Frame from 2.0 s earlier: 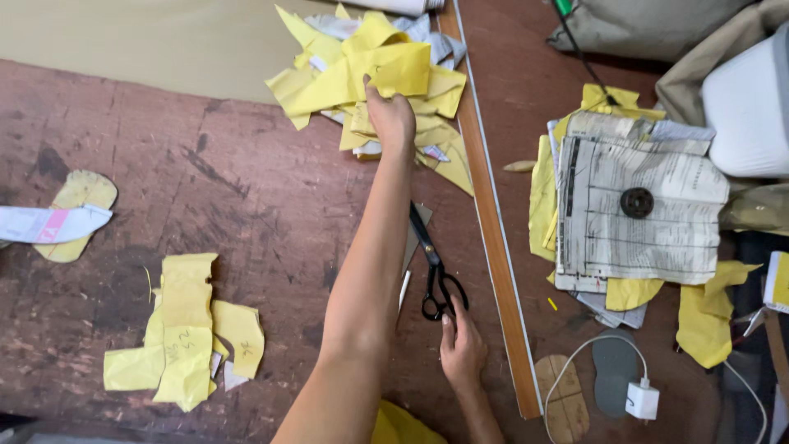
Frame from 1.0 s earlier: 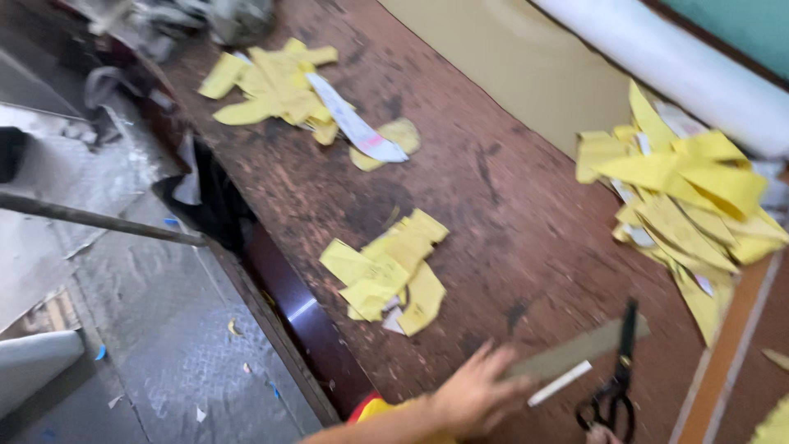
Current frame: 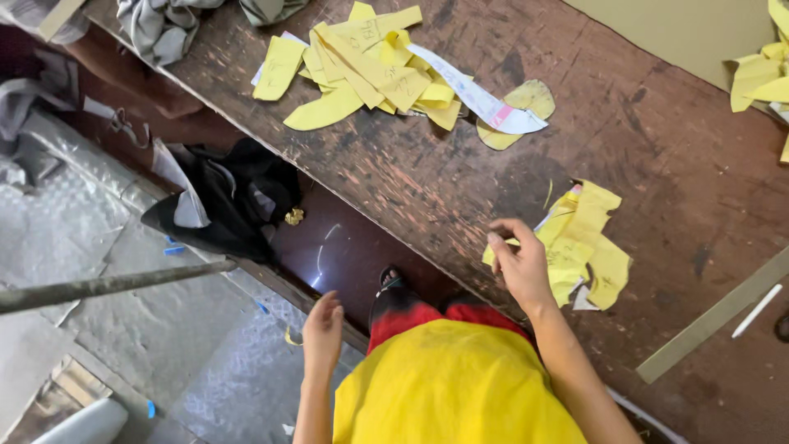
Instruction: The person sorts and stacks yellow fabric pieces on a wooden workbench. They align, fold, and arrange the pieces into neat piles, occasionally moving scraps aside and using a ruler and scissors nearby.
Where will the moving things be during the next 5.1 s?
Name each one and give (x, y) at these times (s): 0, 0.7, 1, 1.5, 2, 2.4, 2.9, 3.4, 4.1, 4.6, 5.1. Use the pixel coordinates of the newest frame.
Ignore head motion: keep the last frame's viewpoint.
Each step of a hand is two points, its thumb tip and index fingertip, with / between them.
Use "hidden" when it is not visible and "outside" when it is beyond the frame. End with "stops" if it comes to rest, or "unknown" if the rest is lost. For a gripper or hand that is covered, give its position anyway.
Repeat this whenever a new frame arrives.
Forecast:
bundle of yellow pattern pieces with white strip: (376, 72) (370, 64) (379, 68) (381, 73) (385, 60) (407, 81) (423, 78) (429, 78) (450, 99) (450, 99) (446, 85)
small bunch of yellow pattern pieces: (277, 68) (277, 68) (277, 68) (277, 68) (311, 37) (337, 59) (341, 63) (350, 49) stops
left hand: (341, 304)/(336, 287) (352, 67)/(308, 24) (358, 71)/(331, 36) (296, 64)/(270, 37) (317, 51)/(295, 25) (346, 67)/(336, 25) (391, 57)/outside (403, 98)/(414, 46) (437, 120)/(474, 68) (446, 111)/(470, 44) (438, 92)/(460, 77)
right hand: (496, 235)/(496, 227) (441, 114)/(473, 79) (427, 122)/(461, 88) (469, 128)/(488, 114) (485, 129)/(521, 118) (486, 108)/(490, 94) (504, 114)/(525, 95) (468, 108)/(492, 90) (486, 240)/(494, 235) (472, 246)/(479, 244) (471, 231)/(478, 226)

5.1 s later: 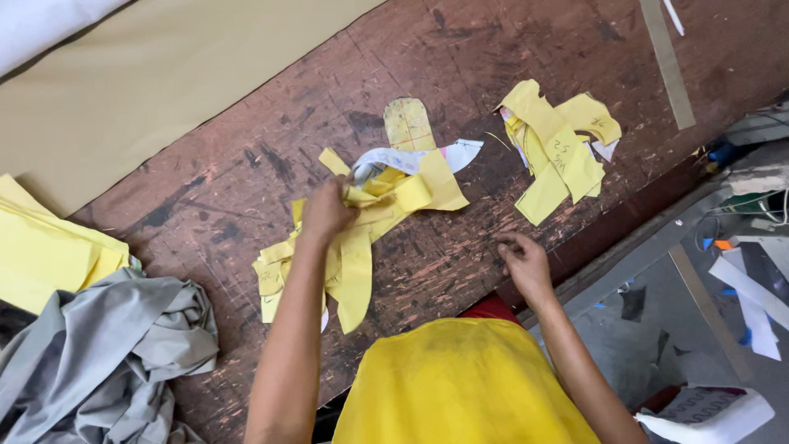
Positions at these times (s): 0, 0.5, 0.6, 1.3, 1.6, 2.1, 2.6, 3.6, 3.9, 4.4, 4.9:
bundle of yellow pattern pieces with white strip: (364, 210) (398, 80) (424, 59) outside hidden hidden hidden outside outside hidden hidden
small bunch of yellow pattern pieces: (272, 277) (272, 277) (272, 277) (272, 277) (272, 277) (222, 306) (239, 315) (400, 83) outside hidden hidden
pile of numbered yellow pattern pieces: (557, 146) (557, 146) (557, 146) (557, 146) (557, 146) (557, 146) (557, 146) (557, 146) (557, 146) (557, 146) (480, 214)
left hand: (357, 213)/(352, 185) (389, 72)/(377, 46) (419, 40)/(407, 18) outside (384, 172)/(372, 153) (249, 313)/(206, 315) (249, 314)/(196, 320) (396, 85)/(379, 70) outside (465, 178)/(424, 161) (486, 209)/(438, 193)
right hand: (499, 248)/(497, 238) (517, 229)/(514, 221) (523, 225)/(519, 218) (563, 186)/(559, 180) (547, 181)/(542, 173) (490, 228)/(483, 218) (470, 238)/(464, 229) (537, 192)/(532, 187) (573, 187)/(568, 181) (548, 195)/(546, 173) (527, 203)/(522, 190)

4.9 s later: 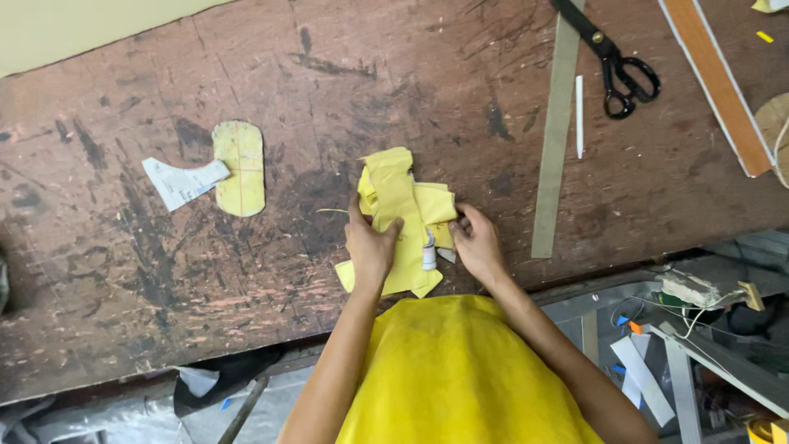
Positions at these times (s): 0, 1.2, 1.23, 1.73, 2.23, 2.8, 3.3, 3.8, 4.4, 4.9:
pile of numbered yellow pattern pieces: (401, 222) outside outside outside outside outside outside hidden hidden hidden
oval yellow pattern piece: (239, 168) (239, 168) (239, 168) (239, 168) (386, 110) outside stops
white curved paper piece: (181, 181) (181, 181) (181, 181) (181, 181) (326, 100) outside hidden hidden hidden hidden
left hand: (397, 225)/(351, 195) outside outside (326, 119)/(293, 90) (403, 125)/(368, 95) outside (360, 83)/(356, 67) (157, 292)/(133, 282) outside outside
right hand: (450, 226)/(452, 209) (488, 203)/(492, 187) (489, 203)/(492, 187) (488, 204)/(491, 192) (483, 203)/(484, 192) (494, 176)/(496, 165) (520, 173)/(522, 159) unknown

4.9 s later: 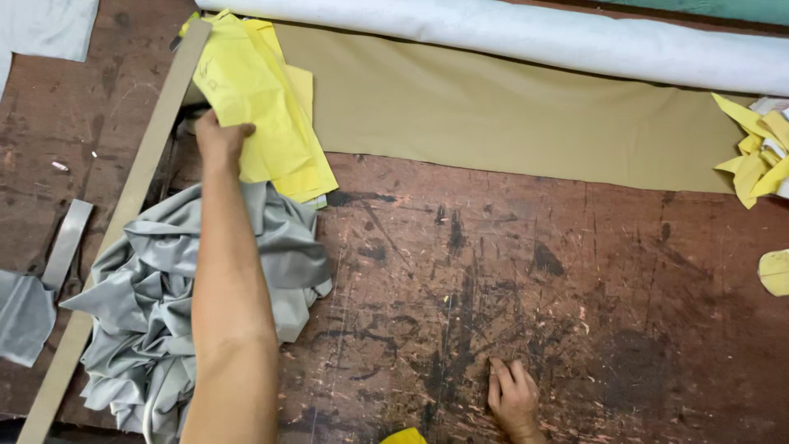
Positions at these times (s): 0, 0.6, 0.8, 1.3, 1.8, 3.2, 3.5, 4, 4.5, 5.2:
stack of large yellow pattern sheets: (261, 109) (376, 100) (518, 169) (556, 320) (762, 330) (742, 403) (786, 385) (596, 347) (513, 333) (491, 319)
yellow pattern sheet marked R: hidden hidden hidden (557, 308) hidden outside outside outside outside outside
left hand: (250, 129)/(234, 111) (349, 79)/(330, 47) (465, 176)/(443, 134) (539, 345)/(512, 298) (712, 391)/(737, 335) (713, 433)/(700, 407) (719, 418)/(700, 394) (564, 348)/(569, 318) (573, 396)/(562, 361) (544, 368)/(504, 335)
right hand: (494, 369)/(495, 355) (515, 363)/(513, 353) (527, 362)/(529, 352) (660, 398)/(662, 388) (692, 393)/(682, 359) outside outside outside (697, 398)/(695, 388) (573, 374)/(577, 354)

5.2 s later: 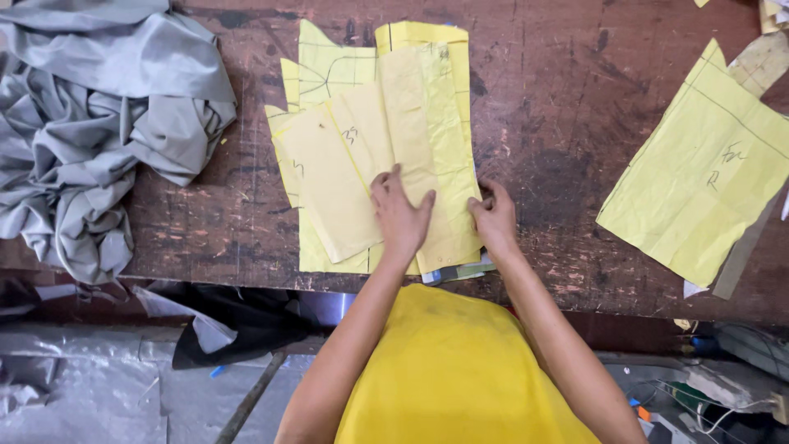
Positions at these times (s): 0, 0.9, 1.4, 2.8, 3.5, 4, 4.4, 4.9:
calendar paper pattern with drawn ovals: hidden (445, 148) (425, 154) (369, 106) (357, 127) (388, 151) stops
left hand: (434, 198)/(397, 171) (307, 173)/(270, 144) (363, 168)/(319, 108) (339, 176)/(325, 151) (348, 186)/(300, 147) (450, 242)/(438, 204) (356, 204)/(355, 184) (293, 192)/(286, 174)
right hand: (464, 204)/(471, 187) (464, 211)/(478, 174) (411, 253)/(390, 208) (454, 207)/(454, 182) (447, 214)/(446, 180) (460, 212)/(463, 185) (475, 209)/(476, 193) (489, 195)/(485, 197)

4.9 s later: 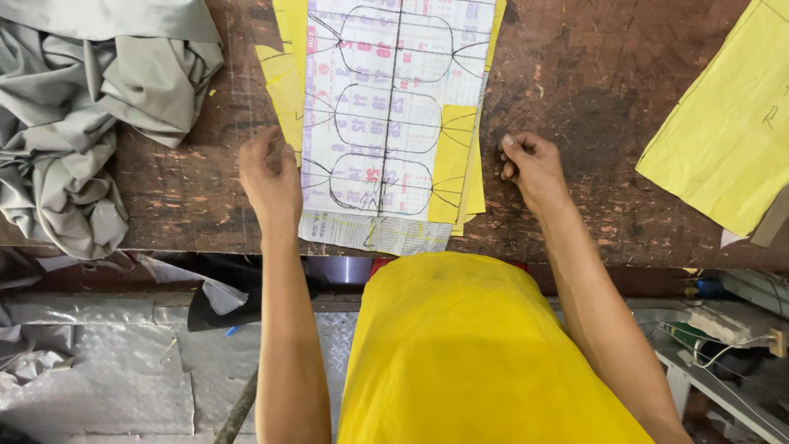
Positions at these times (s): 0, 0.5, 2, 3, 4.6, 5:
calendar paper pattern with drawn ovals: (394, 99) (394, 99) outside outside hidden hidden
newspaper pattern with yellow top: (374, 232) (374, 232) (394, 102) (477, 59) outside hidden
left hand: (286, 146)/(276, 125) (293, 141)/(280, 118) (325, 151)/(294, 122) (353, 100)/(335, 86) outside (340, 124)/(294, 97)
right hand: (507, 138)/(502, 140) (529, 146)/(513, 140) (637, 15)/(635, 23) (526, 58)/(519, 60) (606, 26)/(606, 38) (609, 38)/(614, 44)

